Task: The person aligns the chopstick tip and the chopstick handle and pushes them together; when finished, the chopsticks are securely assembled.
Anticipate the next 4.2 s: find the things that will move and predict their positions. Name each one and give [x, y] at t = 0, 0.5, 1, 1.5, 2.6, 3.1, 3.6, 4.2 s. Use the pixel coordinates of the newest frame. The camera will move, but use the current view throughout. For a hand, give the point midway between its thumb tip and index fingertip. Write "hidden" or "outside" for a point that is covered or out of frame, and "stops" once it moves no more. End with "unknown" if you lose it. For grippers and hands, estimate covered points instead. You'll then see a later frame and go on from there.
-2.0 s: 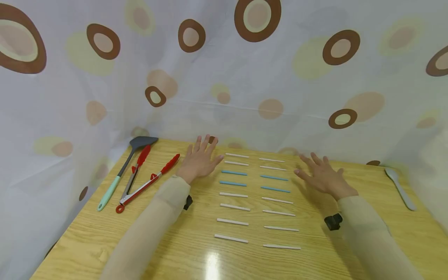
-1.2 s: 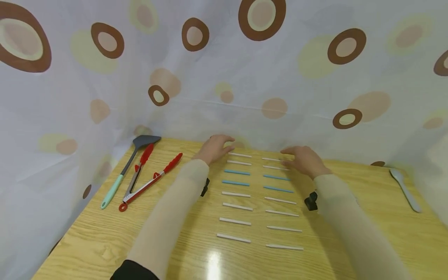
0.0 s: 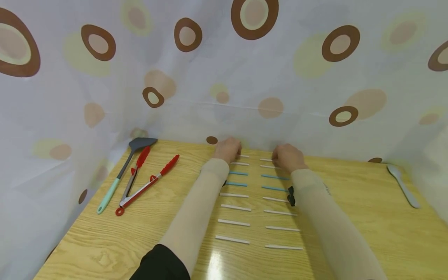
white chopstick handle: [242, 156] [246, 149] [245, 145] [244, 154] [251, 158] stops
white chopstick tip: [268, 160] [272, 153] [274, 153] [269, 156] [265, 159] [264, 160] [263, 160] [260, 161]
right hand: [276, 160] [281, 156] [285, 155] [280, 159] [275, 162] [272, 161] [272, 162] [268, 163]

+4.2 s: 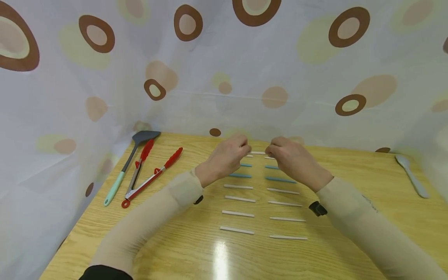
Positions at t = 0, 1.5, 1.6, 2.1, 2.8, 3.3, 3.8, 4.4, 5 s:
white chopstick handle: [253, 152] [191, 181] [190, 180] [188, 183] [179, 183] [180, 183] [181, 181] stops
white chopstick tip: [263, 153] [200, 154] [199, 155] [195, 158] [189, 159] stops
left hand: [249, 151] [199, 173] [198, 173] [195, 171] [190, 170] [190, 169] [223, 155] [249, 153] [248, 156]
right hand: [272, 155] [281, 156] [281, 156] [281, 158] [279, 158] stops

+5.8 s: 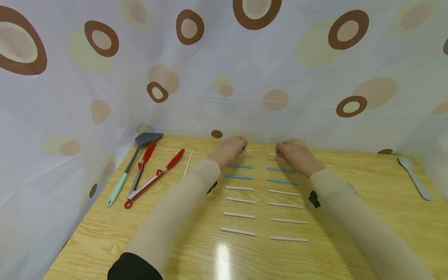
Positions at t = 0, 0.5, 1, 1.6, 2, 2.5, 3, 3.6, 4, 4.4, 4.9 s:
white chopstick handle: [247, 151] [241, 150] [246, 153] [252, 157] [253, 157] [252, 156] [251, 157] [244, 161] [224, 163] [205, 179] [195, 180]
white chopstick tip: [274, 154] [273, 151] [272, 154] [268, 157] [267, 157] [265, 157] [263, 158] [255, 158] [238, 148] [221, 153] [206, 155]
left hand: [247, 152] [243, 149] [247, 153] [253, 155] [251, 155] [249, 154] [247, 156] [240, 165] [226, 168] [213, 170] [204, 170]
right hand: [280, 155] [280, 152] [280, 156] [277, 158] [276, 157] [273, 156] [272, 157] [266, 158] [268, 161] [272, 164] [275, 167]

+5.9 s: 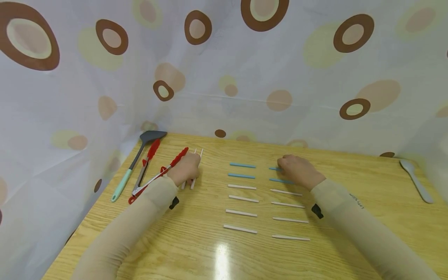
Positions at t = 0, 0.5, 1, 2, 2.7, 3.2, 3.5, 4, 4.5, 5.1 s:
white chopstick handle: [194, 181] [193, 183] [198, 169] stops
blue chopstick handle: [243, 165] [243, 165] [243, 165] [251, 169] [250, 157] [254, 151] [257, 150] [256, 149] [258, 150] [261, 152]
blue chopstick tip: [274, 169] [274, 169] [274, 169] [276, 169] [276, 164] [275, 159] [276, 154] [272, 150] stops
left hand: [203, 169] [203, 169] [220, 163] [250, 167] [247, 156] [253, 149] [252, 147] [253, 146] [255, 147] [259, 151]
right hand: [284, 171] [286, 170] [287, 169] [285, 170] [286, 165] [283, 160] [284, 156] stops

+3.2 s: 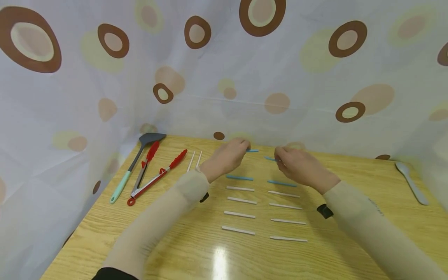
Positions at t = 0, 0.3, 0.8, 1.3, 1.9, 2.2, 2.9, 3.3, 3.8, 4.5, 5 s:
blue chopstick handle: [251, 151] [253, 149] [253, 149] [256, 149] [258, 152] [258, 152] [254, 156] [249, 157] [219, 174] [204, 177] [201, 181]
blue chopstick tip: [272, 159] [272, 154] [270, 150] [270, 151] [270, 153] [268, 153] [264, 154] [262, 150] [230, 151] [211, 156] [208, 159]
left hand: [251, 151] [250, 149] [251, 148] [253, 149] [256, 153] [255, 153] [252, 158] [248, 161] [225, 169] [210, 169] [209, 171]
right hand: [281, 161] [281, 157] [281, 154] [279, 153] [279, 155] [278, 155] [273, 155] [271, 153] [275, 162] [278, 181] [280, 182]

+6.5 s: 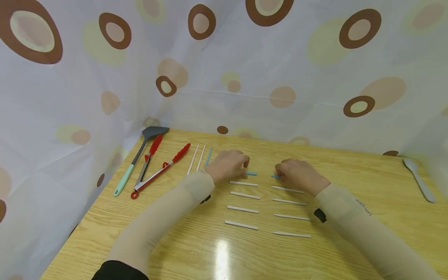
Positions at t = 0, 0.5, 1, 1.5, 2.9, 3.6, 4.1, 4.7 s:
blue chopstick handle: [250, 173] [251, 173] [247, 165] [250, 159] [256, 153] stops
blue chopstick tip: [275, 176] [276, 174] [277, 168] [277, 161] [273, 157] stops
left hand: [250, 171] [250, 171] [249, 165] [251, 159] [258, 154] stops
right hand: [282, 177] [284, 173] [286, 167] [285, 160] [277, 157] stops

